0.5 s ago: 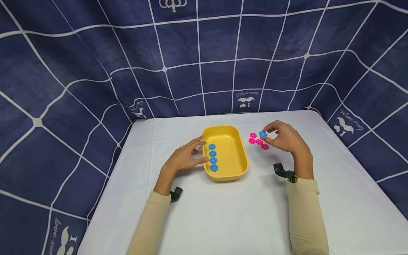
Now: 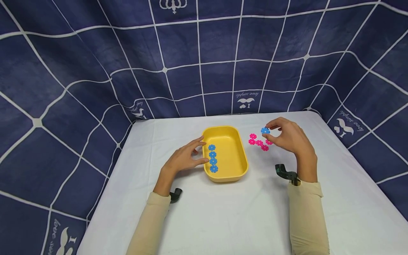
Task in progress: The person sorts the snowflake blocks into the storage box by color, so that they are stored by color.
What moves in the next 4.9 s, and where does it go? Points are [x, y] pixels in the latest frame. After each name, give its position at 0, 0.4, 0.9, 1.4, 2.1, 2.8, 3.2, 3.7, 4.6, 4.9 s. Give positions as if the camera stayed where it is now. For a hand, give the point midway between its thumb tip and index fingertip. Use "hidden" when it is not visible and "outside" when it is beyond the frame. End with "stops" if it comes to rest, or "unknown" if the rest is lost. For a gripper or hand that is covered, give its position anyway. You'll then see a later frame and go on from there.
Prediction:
blue snowflake block: [265, 131] [263, 131] [256, 130] [247, 128] [230, 126] [219, 128] [215, 132] [213, 136] [211, 141] [211, 142]
right hand: [265, 132] [262, 133] [256, 131] [246, 130] [228, 129] [217, 130] [212, 134] [211, 138] [209, 143] [209, 143]

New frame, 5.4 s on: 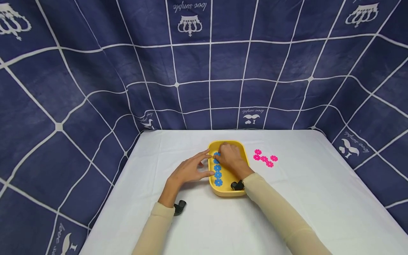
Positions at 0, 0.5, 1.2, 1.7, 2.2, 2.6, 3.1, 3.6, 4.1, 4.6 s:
right hand: [215, 158] [215, 156] [214, 145] [216, 144] [216, 138] [217, 135] [216, 134] [219, 134] [235, 132] [255, 129]

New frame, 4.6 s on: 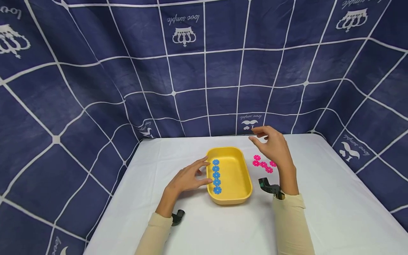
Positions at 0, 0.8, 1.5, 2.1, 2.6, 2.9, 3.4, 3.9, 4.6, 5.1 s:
pink snowflake block: [273, 164] [273, 164] [273, 164] [273, 164] [274, 163] [274, 162] [274, 161] [277, 153] [285, 139] [283, 139]
right hand: [251, 135] [288, 132] [283, 149] [276, 163] [276, 166] [276, 165] [276, 164] [278, 156] [287, 141] [284, 140]

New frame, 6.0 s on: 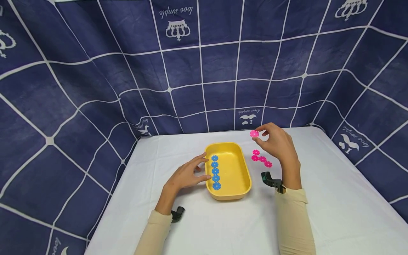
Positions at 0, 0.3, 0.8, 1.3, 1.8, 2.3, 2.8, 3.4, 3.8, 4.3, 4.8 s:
pink snowflake block: [254, 134] [244, 136] [228, 140] [223, 143] [221, 147] [222, 152] [222, 154] stops
right hand: [255, 136] [245, 138] [227, 142] [222, 144] [221, 149] [220, 154] [221, 156] [220, 159] [221, 160] [221, 160] [219, 157]

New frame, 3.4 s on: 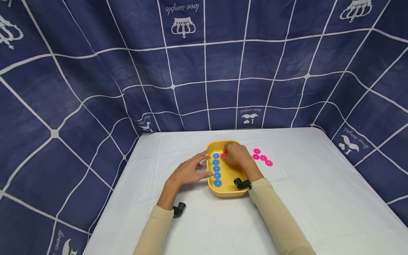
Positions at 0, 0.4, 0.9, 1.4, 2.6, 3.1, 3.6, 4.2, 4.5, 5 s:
right hand: [222, 157] [223, 158] [222, 158] [221, 155] [220, 146] [219, 143] [221, 138] [222, 134] [226, 135] [236, 134]

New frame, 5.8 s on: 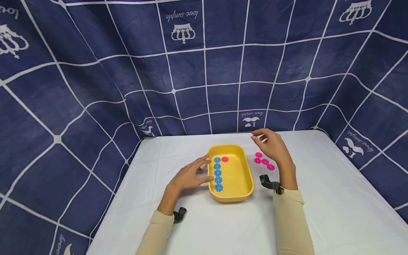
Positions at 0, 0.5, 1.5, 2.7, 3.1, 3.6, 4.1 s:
pink snowflake block: [259, 154] [259, 154] [259, 154] [253, 158] [254, 157] [254, 156] [255, 145]
right hand: [252, 136] [265, 135] [260, 155] [259, 154] [256, 158] [254, 158] [255, 147]

